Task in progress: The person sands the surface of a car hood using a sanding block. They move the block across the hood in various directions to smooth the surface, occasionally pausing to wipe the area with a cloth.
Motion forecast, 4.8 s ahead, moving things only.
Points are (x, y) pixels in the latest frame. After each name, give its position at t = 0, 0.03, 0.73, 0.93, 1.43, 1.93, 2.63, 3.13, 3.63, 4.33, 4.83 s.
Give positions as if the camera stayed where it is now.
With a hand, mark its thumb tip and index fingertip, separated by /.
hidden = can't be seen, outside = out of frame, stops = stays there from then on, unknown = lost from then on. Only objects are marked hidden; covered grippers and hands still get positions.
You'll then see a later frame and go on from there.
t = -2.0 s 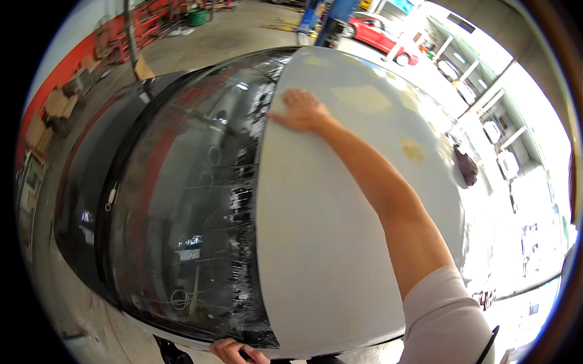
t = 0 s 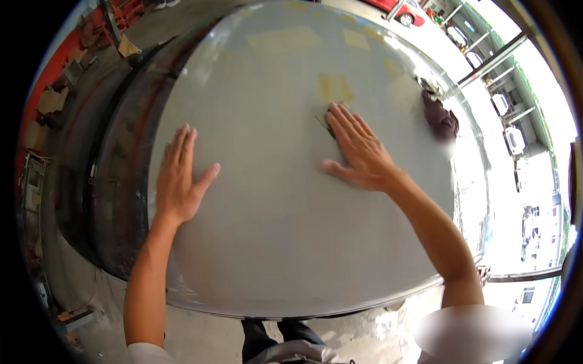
dark sandpaper sanding block: (337, 124) (344, 126) (379, 82) (367, 121) (359, 126) (355, 126) (362, 120) (328, 171) (337, 166) (328, 171) (330, 164)
purple cloth: (440, 118) (440, 118) (440, 118) (440, 118) (440, 118) (440, 118) (454, 155) (456, 148) (230, 83) (469, 184) (433, 180)
left hand: (225, 162)/(202, 125) (225, 164)/(201, 127) (237, 158)/(214, 120) (226, 157)/(203, 121) (230, 152)/(207, 117) (380, 150)/(356, 113) (381, 141)/(357, 104) (340, 204)/(324, 157) (327, 200)/(327, 163) (334, 194)/(316, 149) (346, 200)/(334, 164)
right hand: (328, 133)/(342, 95) (333, 144)/(345, 103) (353, 99)/(373, 73) (346, 136)/(366, 99) (339, 136)/(360, 104) (429, 207)/(443, 186) (423, 157)/(433, 138) (431, 136)/(440, 125) (208, 114)/(213, 88) (450, 182)/(459, 170) (400, 184)/(413, 161)

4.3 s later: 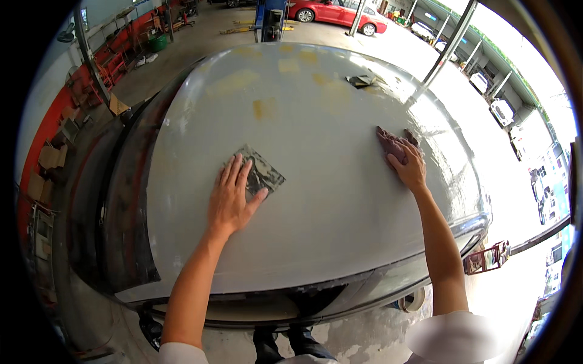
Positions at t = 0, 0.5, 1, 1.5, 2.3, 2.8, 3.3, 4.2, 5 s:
dark sandpaper sanding block: (256, 173) (256, 167) (245, 160) (111, 185) (148, 202) (311, 188) (285, 157) (265, 97) (261, 126)
purple cloth: (397, 147) (340, 151) (336, 150) (243, 170) (353, 179) (416, 175) stops
left hand: (264, 189)/(245, 159) (276, 192)/(261, 167) (255, 174)/(248, 177) (89, 196)/(95, 194) (122, 211)/(128, 208) (307, 187)/(301, 188) (245, 197)/(227, 174) (202, 181)/(180, 159) (195, 182)/(174, 161)
right hand: (386, 155)/(394, 141) (325, 168)/(332, 146) (321, 168)/(329, 147) (235, 199)/(234, 174) (356, 197)/(356, 175) (334, 170)/(341, 149) (263, 174)/(282, 146) (246, 120)/(259, 93) (248, 146)/(260, 111)

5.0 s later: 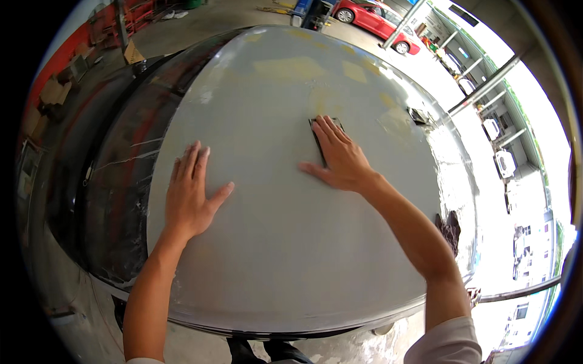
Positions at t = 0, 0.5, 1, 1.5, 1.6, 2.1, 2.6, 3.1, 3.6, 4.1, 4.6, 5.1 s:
dark sandpaper sanding block: (326, 137) (342, 121) (355, 104) (343, 134) (355, 131) (345, 116) (327, 136) (319, 147) (320, 121) (337, 124) (388, 138) (389, 153)
right hand: (306, 157)/(328, 117) (319, 139)/(336, 105) (318, 117)/(342, 92) (324, 150)/(342, 114) (332, 146)/(348, 111) (312, 137)/(333, 103) (304, 160)/(325, 117) (304, 180)/(312, 131) (304, 142)/(314, 106) (323, 151)/(332, 113) (370, 155)/(381, 123) (372, 178)/(381, 141)

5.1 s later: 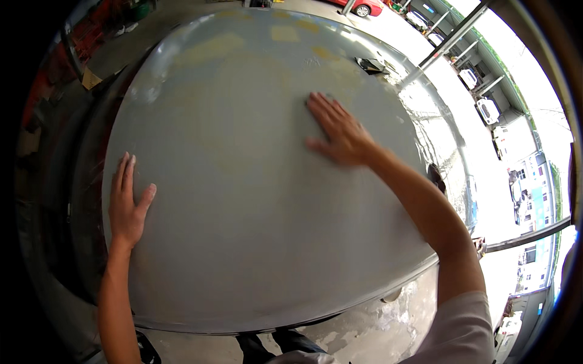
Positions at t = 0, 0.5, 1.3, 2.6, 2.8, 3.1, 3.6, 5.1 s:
dark sandpaper sanding block: (322, 112) (320, 116) (313, 106) (235, 83) (218, 152) (212, 71) (182, 82) (152, 227)
left hand: (154, 187)/(134, 157) (154, 181)/(135, 152) (148, 179)/(131, 153) (169, 179)/(144, 148) (159, 182)/(133, 153) (170, 161)/(144, 132) (161, 124)/(139, 111) (167, 289)/(133, 258)
right hand: (306, 143)/(310, 101) (300, 139)/(319, 99) (302, 125)/(314, 89) (219, 114)/(228, 78) (222, 196)/(205, 145) (194, 101)/(207, 67) (170, 106)/(179, 74) (165, 257)/(142, 220)

